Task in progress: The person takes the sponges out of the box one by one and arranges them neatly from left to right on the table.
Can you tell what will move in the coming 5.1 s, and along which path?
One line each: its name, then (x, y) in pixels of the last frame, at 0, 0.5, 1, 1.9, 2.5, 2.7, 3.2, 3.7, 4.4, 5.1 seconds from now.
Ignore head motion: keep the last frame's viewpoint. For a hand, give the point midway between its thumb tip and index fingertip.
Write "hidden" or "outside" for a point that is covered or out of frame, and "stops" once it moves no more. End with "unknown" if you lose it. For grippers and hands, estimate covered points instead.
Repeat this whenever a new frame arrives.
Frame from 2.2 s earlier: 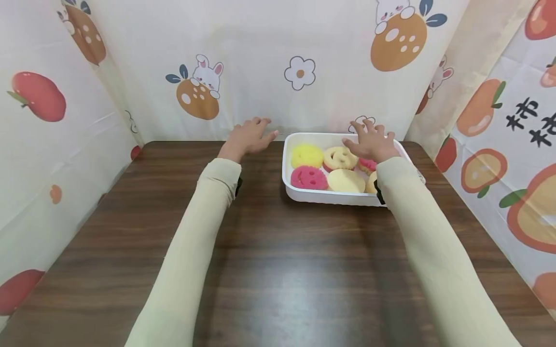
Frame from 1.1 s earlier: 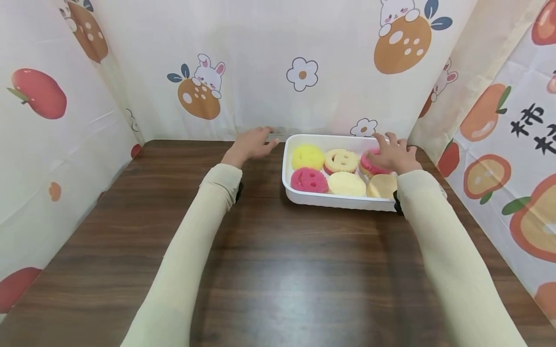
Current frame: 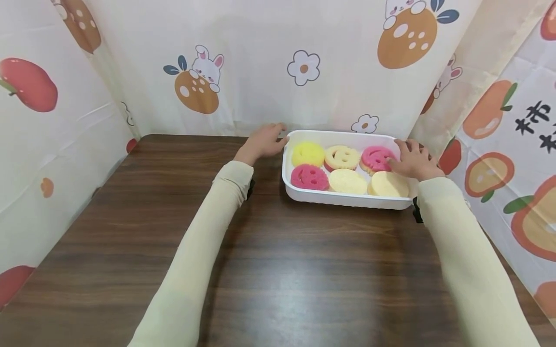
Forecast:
left hand: (288, 133) (291, 132) (298, 132) (306, 140) (310, 147) (312, 149) (313, 148) (314, 147) stops
right hand: (394, 150) (401, 152) (405, 151) stops

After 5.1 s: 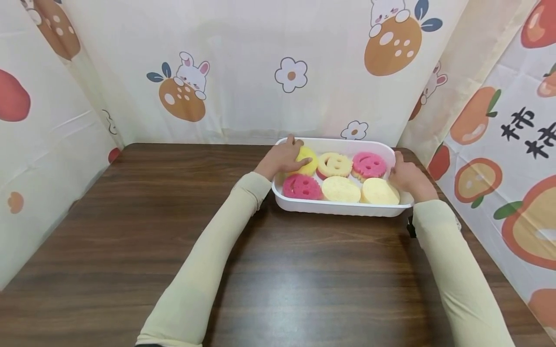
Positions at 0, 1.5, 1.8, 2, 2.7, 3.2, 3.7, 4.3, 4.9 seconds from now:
bright yellow smiley sponge: (304, 160) (305, 158) (305, 158) (305, 158) (304, 157) (304, 154) (302, 151) (299, 147) (293, 143)
left hand: (307, 152) (308, 149) (309, 150) (309, 149) (308, 145) (305, 139) (303, 136) (298, 132) (291, 127)

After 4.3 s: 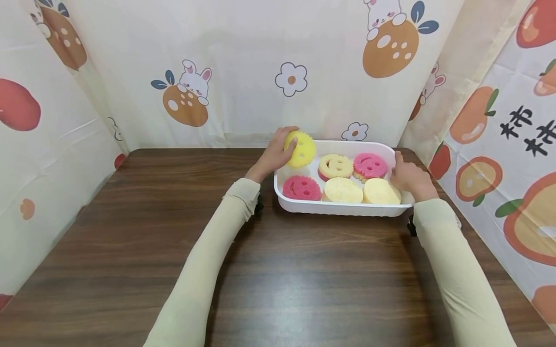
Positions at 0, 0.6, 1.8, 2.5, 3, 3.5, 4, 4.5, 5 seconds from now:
bright yellow smiley sponge: (300, 149) (294, 145) (275, 137) (263, 136) (253, 138) (242, 140) (228, 144) (216, 147) (206, 152)
left hand: (298, 134) (292, 130) (270, 120) (258, 118) (247, 120) (236, 122) (221, 127) (208, 130) (196, 134)

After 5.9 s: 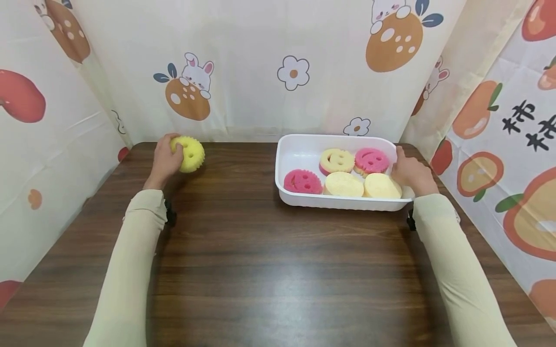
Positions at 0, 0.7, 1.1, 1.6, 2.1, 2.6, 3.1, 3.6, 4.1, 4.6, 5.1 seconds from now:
bright yellow smiley sponge: (188, 154) (179, 161) (180, 164) stops
left hand: (175, 138) (166, 145) (166, 148) (160, 151) (161, 153) (161, 151) (168, 147) (172, 144) (181, 140) (196, 138) (221, 137)

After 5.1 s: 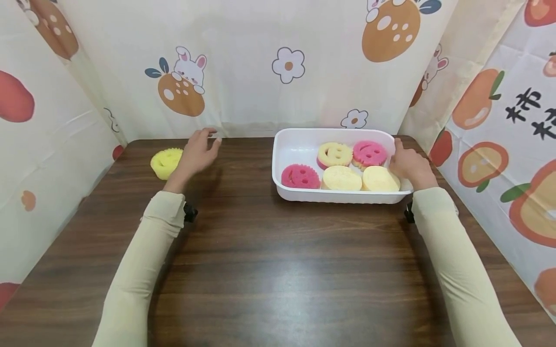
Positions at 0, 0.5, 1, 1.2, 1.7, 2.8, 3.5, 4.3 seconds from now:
left hand: (216, 134) (232, 133) (251, 132) (256, 132) (270, 132) (295, 138) (303, 141) (309, 147)

